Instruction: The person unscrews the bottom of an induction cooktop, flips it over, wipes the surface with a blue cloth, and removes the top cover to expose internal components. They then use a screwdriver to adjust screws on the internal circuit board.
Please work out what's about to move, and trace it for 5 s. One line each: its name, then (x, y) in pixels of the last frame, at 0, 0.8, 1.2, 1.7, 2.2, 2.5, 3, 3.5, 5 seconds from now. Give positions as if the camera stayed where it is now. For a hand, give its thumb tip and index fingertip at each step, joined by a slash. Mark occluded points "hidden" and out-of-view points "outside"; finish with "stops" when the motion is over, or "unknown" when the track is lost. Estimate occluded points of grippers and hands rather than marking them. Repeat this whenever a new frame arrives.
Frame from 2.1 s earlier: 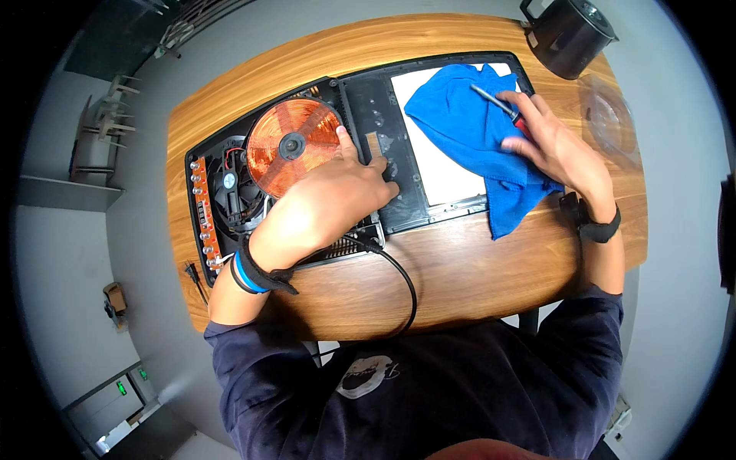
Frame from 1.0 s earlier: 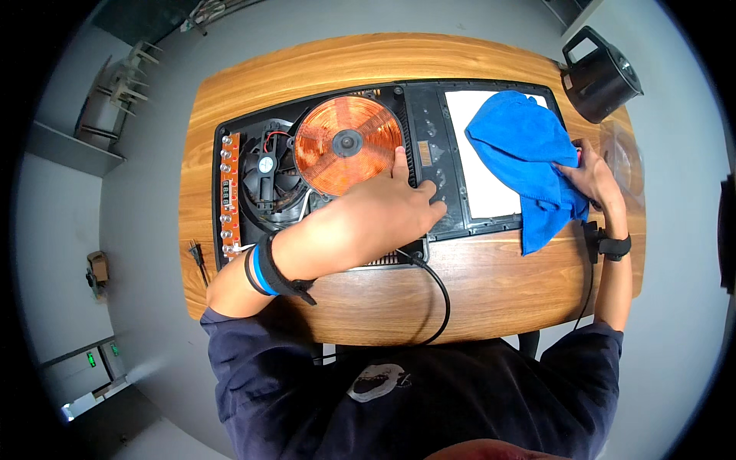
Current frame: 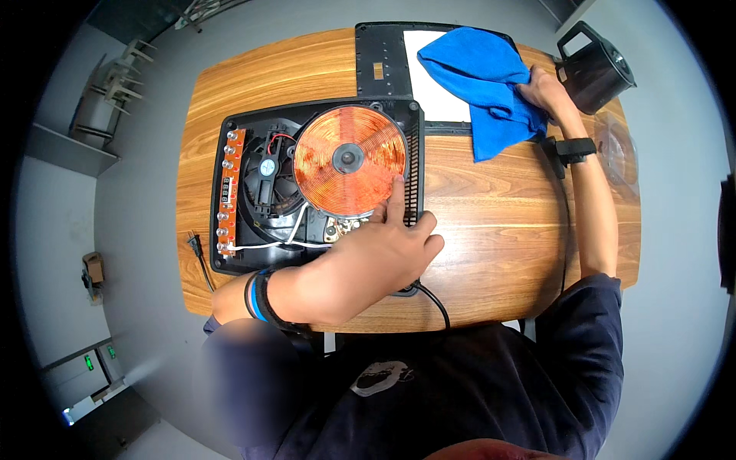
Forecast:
black cooktop cover with white panel: (439, 78) (345, 66) (347, 60) (347, 60) (347, 60) (347, 60) (276, 71) (217, 109) (182, 190)
blue cloth: (485, 80) (408, 56) (498, 80) (503, 120) (485, 109) stops
screwdriver with red and white handle: hidden (468, 45) (579, 63) (561, 135) (556, 141) stops
left hand: (398, 246)/(408, 236) (416, 257)/(424, 235) (238, 168)/(230, 134) (227, 175)/(225, 139) (211, 157)/(219, 145) (228, 122)/(235, 105) (217, 146)/(208, 138) (192, 193)/(178, 190) (210, 223)/(210, 189)
right hand: (515, 82)/(530, 76) (446, 53)/(459, 37) (555, 60)/(557, 34) (562, 160)/(555, 123) (432, 173)/(406, 123) (433, 173)/(394, 135) (444, 170)/(402, 137) (446, 174)/(408, 139) (402, 192)/(391, 120)

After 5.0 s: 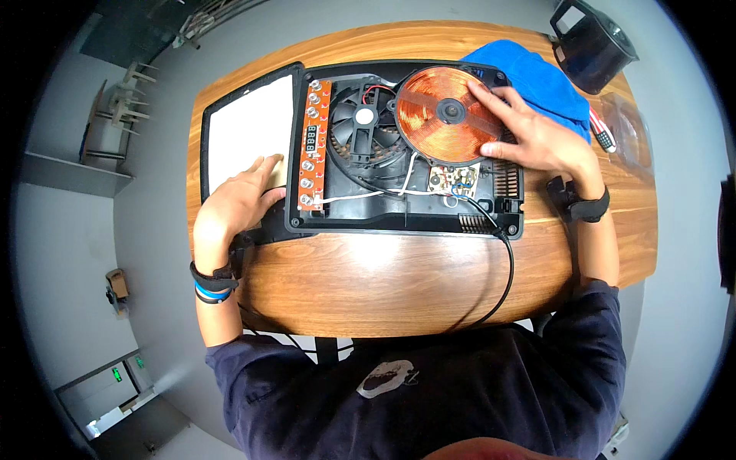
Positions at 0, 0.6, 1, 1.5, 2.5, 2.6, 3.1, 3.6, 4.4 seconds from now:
screwdriver with red and white handle: (598, 127) (585, 106) (574, 111) (580, 100) (583, 98) (583, 96) hidden hidden hidden
left hand: (278, 189)/(277, 155) (417, 173)/(442, 115) (445, 173)/(480, 86) (451, 158)/(472, 62) (411, 161)/(427, 100) (381, 186)/(405, 142) (361, 193)/(379, 172) (365, 204)/(380, 187) (361, 149)/(373, 135)
right hand: (487, 145)/(473, 80) (592, 108)/(579, 91) (576, 114)/(577, 113) (589, 114)/(586, 93) (584, 100)/(576, 81) (583, 98)/(576, 80) (581, 105)/(573, 84) (588, 115)/(579, 84) (587, 108)/(579, 83)

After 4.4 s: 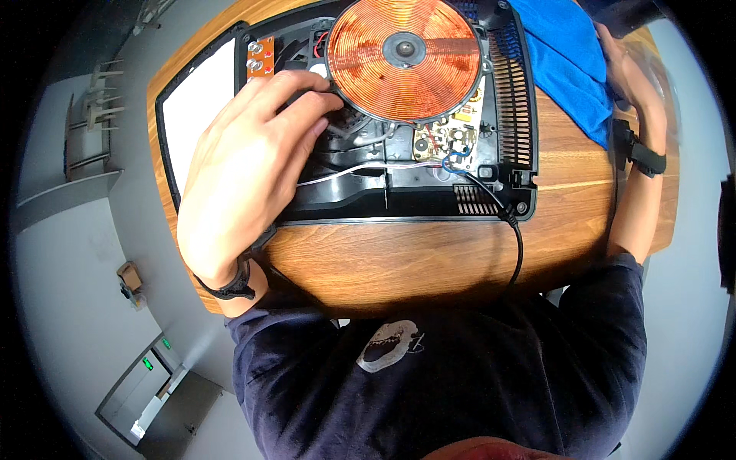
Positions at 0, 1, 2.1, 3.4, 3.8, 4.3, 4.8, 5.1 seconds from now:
screwdriver with red and white handle: hidden (584, 63) (560, 114) (509, 118) (516, 116) (534, 114) (527, 106) (533, 107)
left hand: (313, 124)/(326, 101) (395, 182)/(441, 128) (383, 186)/(389, 99) (388, 176)/(390, 92) (391, 178)/(391, 94) (390, 175)/(391, 94) stops
right hand: (605, 51)/(595, 23) (599, 88)/(579, 51) (573, 103)/(594, 80) (541, 142)/(526, 101) (551, 141)/(544, 104) (563, 133)/(552, 86) (566, 113)/(538, 68) (578, 124)/(545, 80)

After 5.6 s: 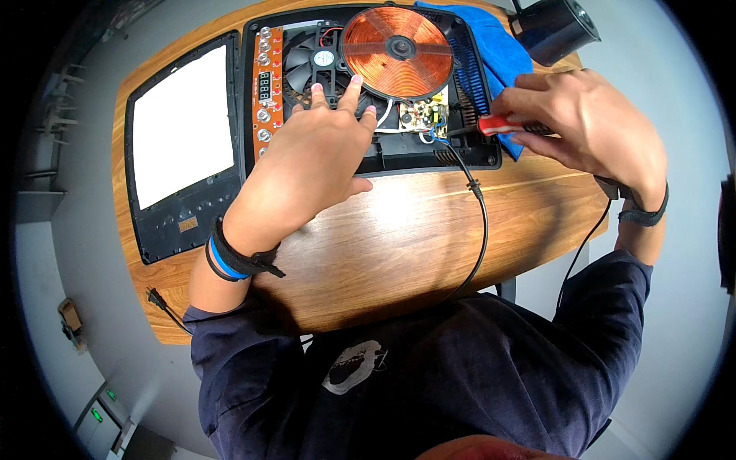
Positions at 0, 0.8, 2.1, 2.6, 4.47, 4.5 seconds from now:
screwdriver with red and white handle: (492, 125) (498, 123) (485, 115) (501, 98) (491, 135) (491, 135)
left hand: (359, 179)/(365, 108) (359, 178)/(366, 107) (401, 137)/(405, 104) (390, 125)/(384, 119) (418, 156)/(426, 125) (417, 161)/(425, 128)
right hand: (524, 129)/(510, 104) (507, 122)/(512, 105) (503, 126)/(506, 102) (513, 110)/(518, 90) (509, 77)/(517, 71) (521, 72)/(528, 67)

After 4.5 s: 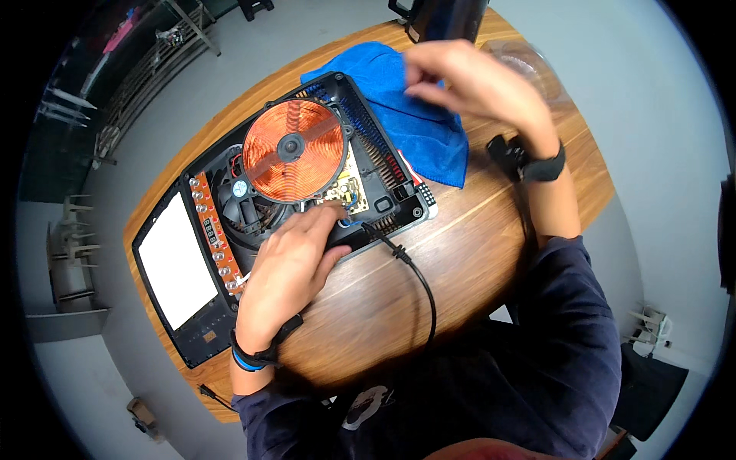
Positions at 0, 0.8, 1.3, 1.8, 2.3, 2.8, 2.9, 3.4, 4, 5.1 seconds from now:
screwdriver with red and white handle: (415, 179) (415, 179) (415, 179) (415, 179) (415, 179) (415, 179) (415, 179) (415, 179) (415, 179) (205, 134)
left hand: (345, 244)/(338, 213) (350, 246)/(341, 217) (349, 253)/(343, 217) (288, 236)/(279, 193) (258, 258)/(235, 220) (244, 260)/(235, 226) (244, 259)/(235, 226) (243, 263)/(237, 230) (245, 267)/(239, 233) (259, 277)/(226, 223)
right hand: (418, 94)/(422, 84) (504, 72)/(506, 72) (501, 54)/(507, 59) (391, 141)/(361, 113) (332, 181)/(262, 126) (345, 179)/(260, 165) (338, 178)/(263, 154) (408, 201)/(390, 185) (417, 146)/(409, 129) (270, 103)/(250, 80)

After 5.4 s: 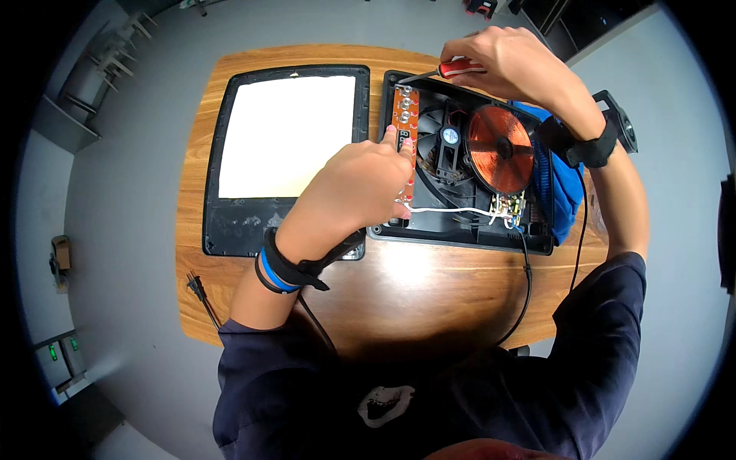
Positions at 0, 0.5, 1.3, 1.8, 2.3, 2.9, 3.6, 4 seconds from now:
screwdriver with red and white handle: (453, 68) (441, 68) (438, 69) (438, 67) (431, 49) (432, 50) (424, 44) (427, 54)
right hand: (456, 78)/(450, 58) (446, 75)/(441, 57) (447, 72)/(439, 55) (447, 73)/(439, 56) (423, 39)/(432, 22) (429, 39)/(433, 19) (429, 23)/(423, 8) (430, 37)/(423, 14)

